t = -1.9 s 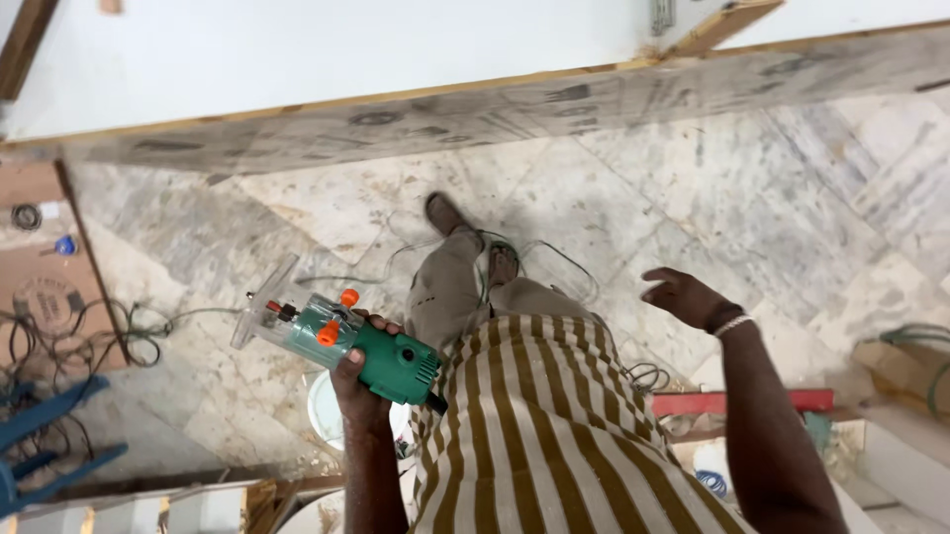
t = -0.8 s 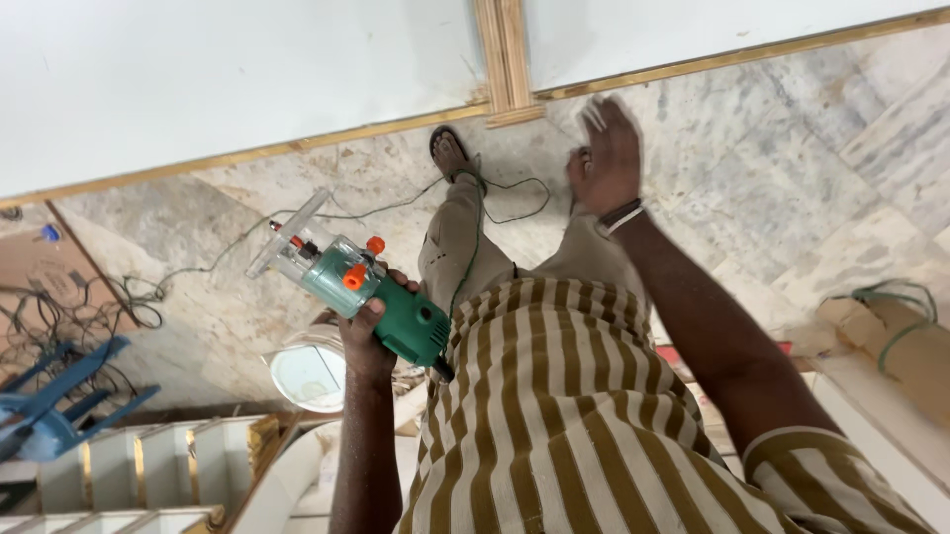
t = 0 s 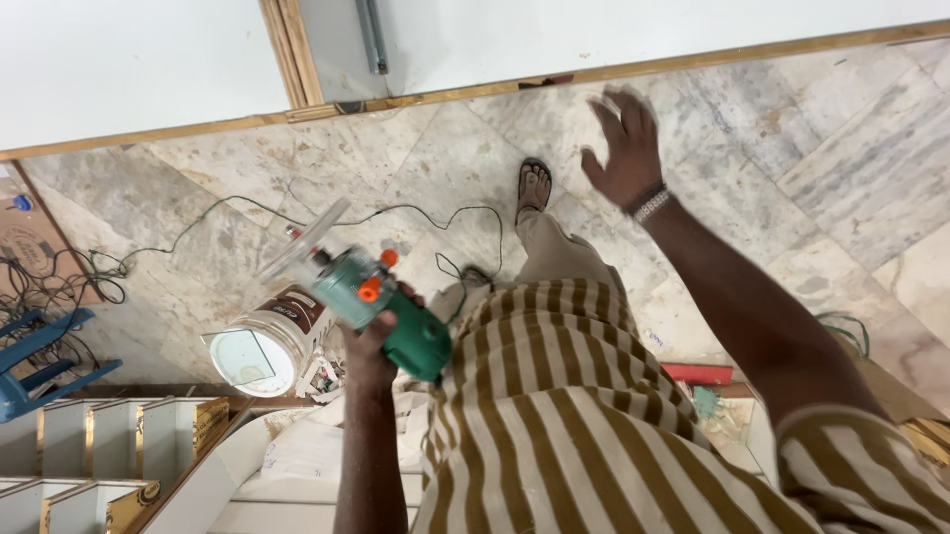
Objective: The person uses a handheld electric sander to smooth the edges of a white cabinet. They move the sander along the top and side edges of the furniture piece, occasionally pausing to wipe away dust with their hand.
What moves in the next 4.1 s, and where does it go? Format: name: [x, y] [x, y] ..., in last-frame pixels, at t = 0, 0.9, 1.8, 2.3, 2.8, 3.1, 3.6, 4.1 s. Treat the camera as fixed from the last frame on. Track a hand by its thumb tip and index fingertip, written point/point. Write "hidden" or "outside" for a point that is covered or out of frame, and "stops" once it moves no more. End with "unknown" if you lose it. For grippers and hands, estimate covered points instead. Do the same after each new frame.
green electric trim router (sander) with clear base: [367, 300] [503, 237] [618, 127] [630, 102] stops
left hand: [393, 315]/[390, 274] [500, 246]/[532, 216] [645, 152]/[621, 120] [652, 128]/[623, 96] [648, 127]/[621, 96] stops
right hand: [581, 159]/[587, 108] [570, 320]/[566, 261] [617, 145]/[616, 107] [621, 111]/[628, 86] stops

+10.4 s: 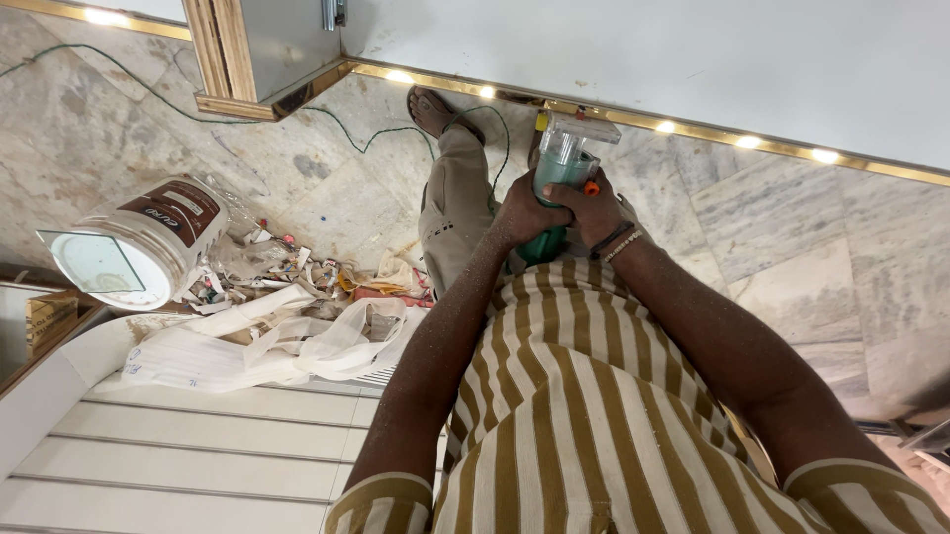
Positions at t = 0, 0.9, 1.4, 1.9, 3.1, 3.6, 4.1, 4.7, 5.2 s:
green electric trim router (sander) with clear base: [560, 181] [570, 187] [572, 179] [566, 182] [563, 185] [561, 185] [561, 186] [504, 193] [516, 192]
left hand: [569, 214]/[558, 178] [582, 224]/[568, 180] [582, 214]/[567, 180] [579, 218]/[563, 180] [576, 220]/[560, 179] [573, 224]/[555, 181] [571, 224]/[558, 181] [532, 226]/[508, 199] [544, 223]/[523, 196]
right hand: [552, 189]/[565, 165] [567, 196]/[574, 170] [566, 187]/[568, 166] [561, 190]/[570, 166] [557, 194]/[569, 168] [555, 195]/[565, 167] [555, 197]/[565, 167] [580, 178]/[624, 114] [553, 217]/[560, 180]

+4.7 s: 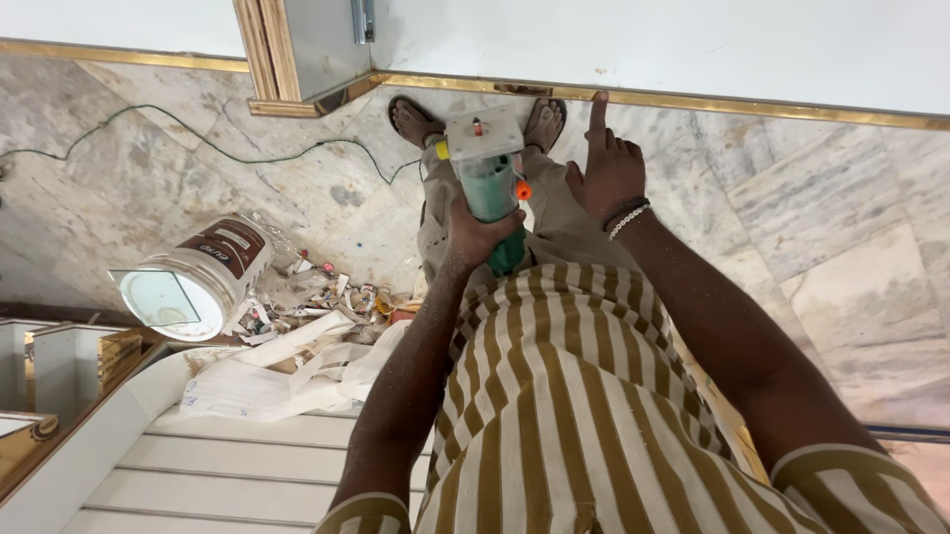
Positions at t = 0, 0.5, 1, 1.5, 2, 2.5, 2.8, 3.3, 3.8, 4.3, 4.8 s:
green electric trim router (sander) with clear base: [491, 188] [504, 187] [548, 178] [546, 176] [545, 171] [544, 175] [543, 175] [543, 177] [540, 177] [528, 179] [509, 181]
left hand: [520, 219]/[498, 195] [533, 215]/[514, 191] [558, 206]/[543, 167] [558, 203]/[546, 169] [558, 200]/[544, 165] [559, 203]/[543, 164] [557, 202]/[543, 165] [556, 204]/[540, 167] [556, 206]/[537, 169] [543, 209]/[530, 171] [526, 211]/[518, 181]
right hand: [572, 168]/[605, 97] [544, 209]/[550, 172] [539, 186]/[542, 167] [536, 184]/[541, 169] [535, 184]/[540, 171] [535, 183]/[541, 171] [534, 184]/[540, 172] [532, 184]/[537, 172] [529, 185]/[538, 171] [517, 192]/[522, 173] [499, 199]/[506, 175]

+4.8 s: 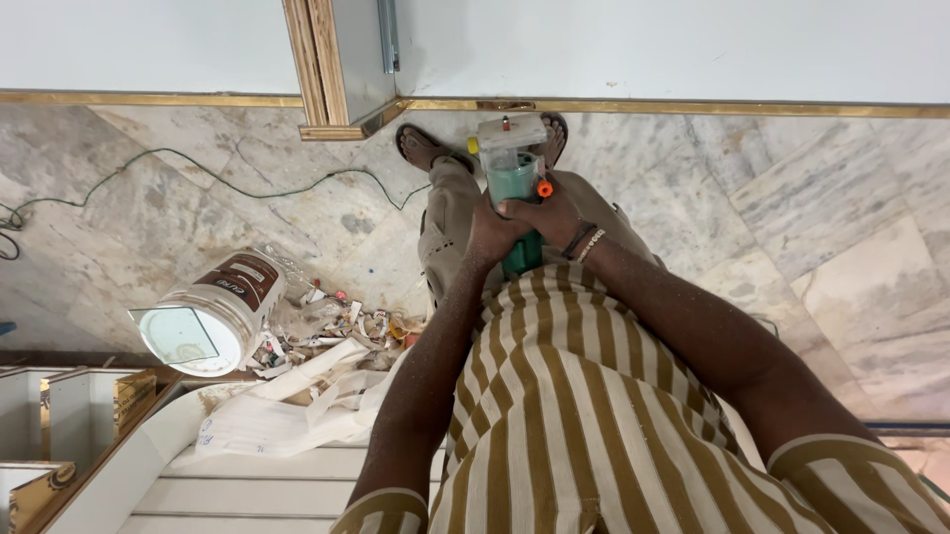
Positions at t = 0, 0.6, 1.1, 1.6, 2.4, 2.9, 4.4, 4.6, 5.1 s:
green electric trim router (sander) with clear base: [514, 190] [496, 205] [507, 201] [493, 190] [481, 191] [470, 201] [498, 215] [497, 224] [488, 234]
left hand: [533, 217]/[522, 189] [525, 225]/[509, 208] [530, 221]/[510, 193] [513, 212]/[500, 188] [501, 213]/[488, 176] [496, 228]/[481, 195] [516, 244]/[502, 215] [514, 255]/[505, 225] [508, 258]/[495, 228]
right hand: [506, 207]/[511, 185] [566, 180]/[591, 106] [513, 217]/[521, 175] [485, 197]/[485, 183] [467, 214]/[469, 190] [461, 216]/[461, 198] [498, 222]/[492, 202] [503, 232]/[490, 218] [496, 233]/[479, 223]

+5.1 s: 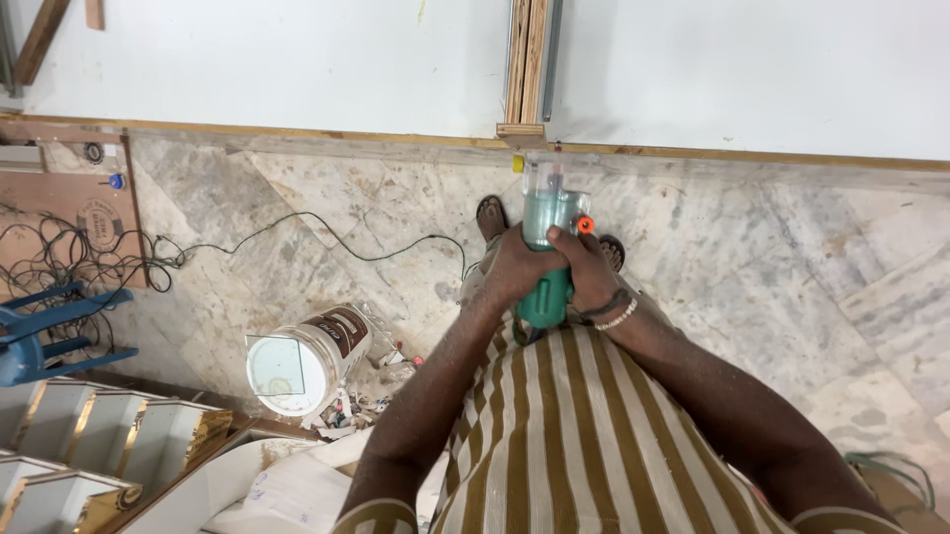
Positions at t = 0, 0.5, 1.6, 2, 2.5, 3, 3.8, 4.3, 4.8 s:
green electric trim router (sander) with clear base: [549, 236] [547, 214] [531, 213] stops
left hand: [565, 253]/[556, 232] [560, 239]/[553, 210] [548, 230]/[541, 211] [548, 233]/[540, 216] [548, 230]/[539, 212] [549, 231]/[537, 213] [546, 226]/[537, 204] stops
right hand: [556, 233]/[543, 231] [550, 219]/[545, 208] [536, 209]/[527, 206] [535, 209]/[527, 204] [535, 204]/[527, 201] [536, 207]/[531, 201] [529, 211]/[525, 208] [528, 220]/[525, 216] [526, 222]/[524, 216]

